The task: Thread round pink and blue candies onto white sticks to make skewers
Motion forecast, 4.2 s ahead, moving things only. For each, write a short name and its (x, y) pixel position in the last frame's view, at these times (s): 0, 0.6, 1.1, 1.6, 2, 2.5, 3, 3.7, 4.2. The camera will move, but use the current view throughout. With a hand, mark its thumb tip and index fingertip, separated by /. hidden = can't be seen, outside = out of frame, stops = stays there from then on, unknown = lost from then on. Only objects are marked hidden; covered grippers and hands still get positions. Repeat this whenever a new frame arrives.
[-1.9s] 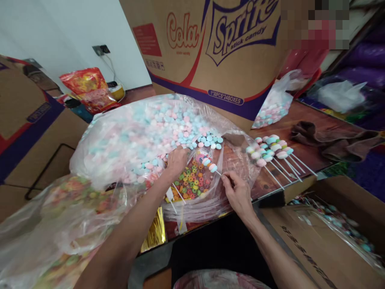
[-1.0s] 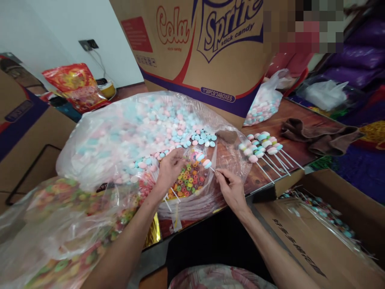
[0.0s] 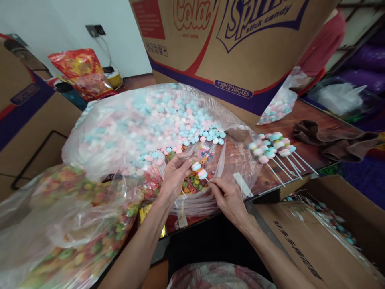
white stick with blue candies: (202, 173) (221, 172) (226, 165) (226, 164) (225, 165) (221, 169) (220, 170) (224, 167) (222, 164)
pale pink round candy: hidden hidden hidden hidden (208, 146) (207, 151) (209, 153) (217, 157) (214, 152)
yellow candy ring: (192, 161) (220, 161) (221, 154) (220, 153) (219, 154) (212, 158) (213, 160) (219, 159) (216, 155)
left hand: (195, 158)/(190, 157) (223, 156)/(214, 159) (202, 138)/(205, 138) (207, 138)/(212, 138) (213, 147)/(210, 141) (211, 154)/(207, 147) (208, 151)/(208, 149) (216, 156)/(216, 152) (211, 152)/(210, 147)
right hand: (212, 183)/(207, 187) (224, 178)/(219, 184) (232, 172)/(227, 174) (232, 172)/(227, 173) (232, 173)/(226, 175) (227, 176)/(222, 178) (225, 176)/(222, 182) (229, 173)/(227, 180) (227, 173)/(220, 171)

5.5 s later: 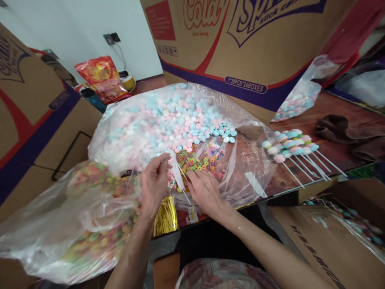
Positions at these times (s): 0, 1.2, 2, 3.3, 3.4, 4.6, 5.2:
white skewer stick: hidden (247, 158) (238, 158) (233, 158) (230, 160) (227, 167) (236, 163)
pale pink round candy: hidden hidden hidden (219, 150) (215, 149) (222, 157) (236, 163)
left hand: (167, 160)/(170, 154) (189, 143)/(191, 137) (224, 135)/(227, 132) (223, 152)/(221, 149) (221, 150)/(218, 146) (221, 159)/(225, 153) (222, 159)/(226, 157)
right hand: (190, 180)/(187, 178) (245, 170)/(239, 166) (245, 169)/(238, 167) (238, 169)/(236, 177) (236, 171)/(235, 179) (233, 176)/(227, 170) (239, 172)/(233, 173)

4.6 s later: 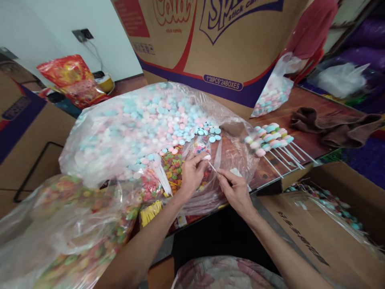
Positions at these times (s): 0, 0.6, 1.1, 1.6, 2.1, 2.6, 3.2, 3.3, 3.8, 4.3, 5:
white skewer stick: (212, 167) (221, 163) (219, 165) (219, 165) (218, 164) (219, 165) (216, 166) (216, 167) (211, 167) stops
pale pink round candy: (207, 157) (221, 162) (219, 164) (219, 164) (219, 163) (218, 164) (216, 165) (215, 166) (210, 166) stops
left hand: (207, 160)/(210, 153) (207, 160)/(211, 157) (180, 157)/(184, 156) (184, 150)/(180, 153) (203, 155)/(197, 154) (197, 165)/(193, 160) (196, 155)/(197, 153) (198, 154)/(197, 153) (202, 156)/(196, 155) stops

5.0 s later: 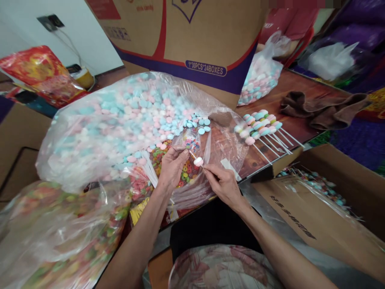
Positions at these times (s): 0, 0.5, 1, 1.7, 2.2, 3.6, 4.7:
white skewer stick: (199, 162) (199, 163) (200, 162) (199, 165) (211, 163) (211, 157) (208, 160)
pale pink round candy: (199, 161) (199, 162) (199, 161) (199, 164) (212, 163) (212, 157) (208, 160)
blue round candy: hidden hidden hidden hidden hidden (206, 130) (199, 141)
green candy ring: hidden hidden hidden (194, 160) (209, 160) (210, 151) (205, 155)
left hand: (190, 151)/(185, 149) (192, 152)/(186, 150) (191, 151)/(187, 150) (195, 156)/(191, 154) (216, 160)/(210, 163) (205, 130)/(207, 124) (203, 146)/(203, 140)
right hand: (206, 170)/(201, 170) (207, 170)/(201, 170) (207, 170)/(201, 170) (206, 172)/(201, 171) (215, 168)/(209, 171) (216, 164)/(211, 163) (212, 166)/(207, 169)

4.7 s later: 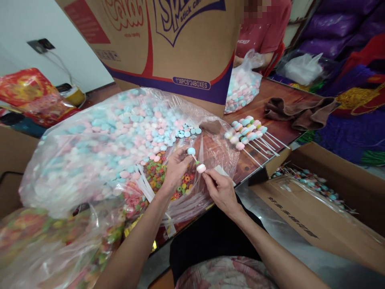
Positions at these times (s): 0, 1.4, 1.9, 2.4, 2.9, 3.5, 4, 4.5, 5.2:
blue round candy: (191, 151) (202, 158) (195, 159) (190, 161) (190, 164) (190, 164) (202, 167) (197, 163) (199, 161)
pink round candy: hidden hidden hidden hidden hidden hidden hidden (158, 159) (176, 157)
yellow candy ring: hidden hidden hidden (183, 155) (186, 159) (187, 159) (201, 162) (195, 159) (197, 156)
left hand: (195, 156)/(194, 149) (196, 163)/(202, 154) (175, 166)/(180, 164) (188, 153)/(184, 152) (187, 157)/(184, 153) (187, 156)/(184, 154) (203, 159)/(200, 162) (155, 158)/(160, 157) (179, 156)/(174, 159)

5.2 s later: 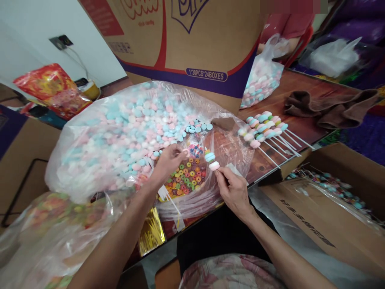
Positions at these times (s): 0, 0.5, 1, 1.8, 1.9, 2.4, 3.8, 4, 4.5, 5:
white skewer stick: (214, 165) (211, 165) (211, 166) (209, 167) (206, 170) (204, 170) (210, 169) (207, 168) (208, 160) (272, 132)
pale pink round candy: (214, 166) (212, 167) (211, 166) (210, 168) (207, 171) (205, 171) (211, 170) (208, 169) (209, 161) hidden
blue round candy: (210, 157) (208, 158) (207, 158) (204, 159) (201, 162) (198, 164) (208, 164) (204, 163) (202, 155) hidden
pink round candy: (185, 153) (187, 161) (187, 164) (187, 167) (186, 159) (188, 153) (205, 158) (199, 156) (196, 150) hidden
green candy ring: (212, 161) (210, 163) (209, 162) (207, 164) (204, 167) (201, 167) (209, 167) (206, 166) (206, 158) hidden
yellow candy ring: (208, 153) (205, 153) (204, 154) (202, 155) (198, 158) (195, 159) hidden (201, 159) (199, 153) hidden
left hand: (189, 151)/(183, 154) (189, 161)/(188, 164) (190, 162)/(192, 161) (189, 168)/(192, 164) (190, 161)/(190, 157) (194, 156)/(191, 149) (205, 159)/(207, 156) (202, 156)/(200, 147) (192, 151)/(188, 145) (178, 157)/(176, 151)
right hand: (218, 172)/(214, 176) (217, 172)/(214, 176) (217, 173)/(213, 177) (215, 175)/(211, 176) (212, 177)/(208, 178) (211, 177)/(206, 179) (214, 174)/(212, 180) (214, 174)/(210, 177) (223, 170)/(218, 177) (286, 130)/(280, 134)

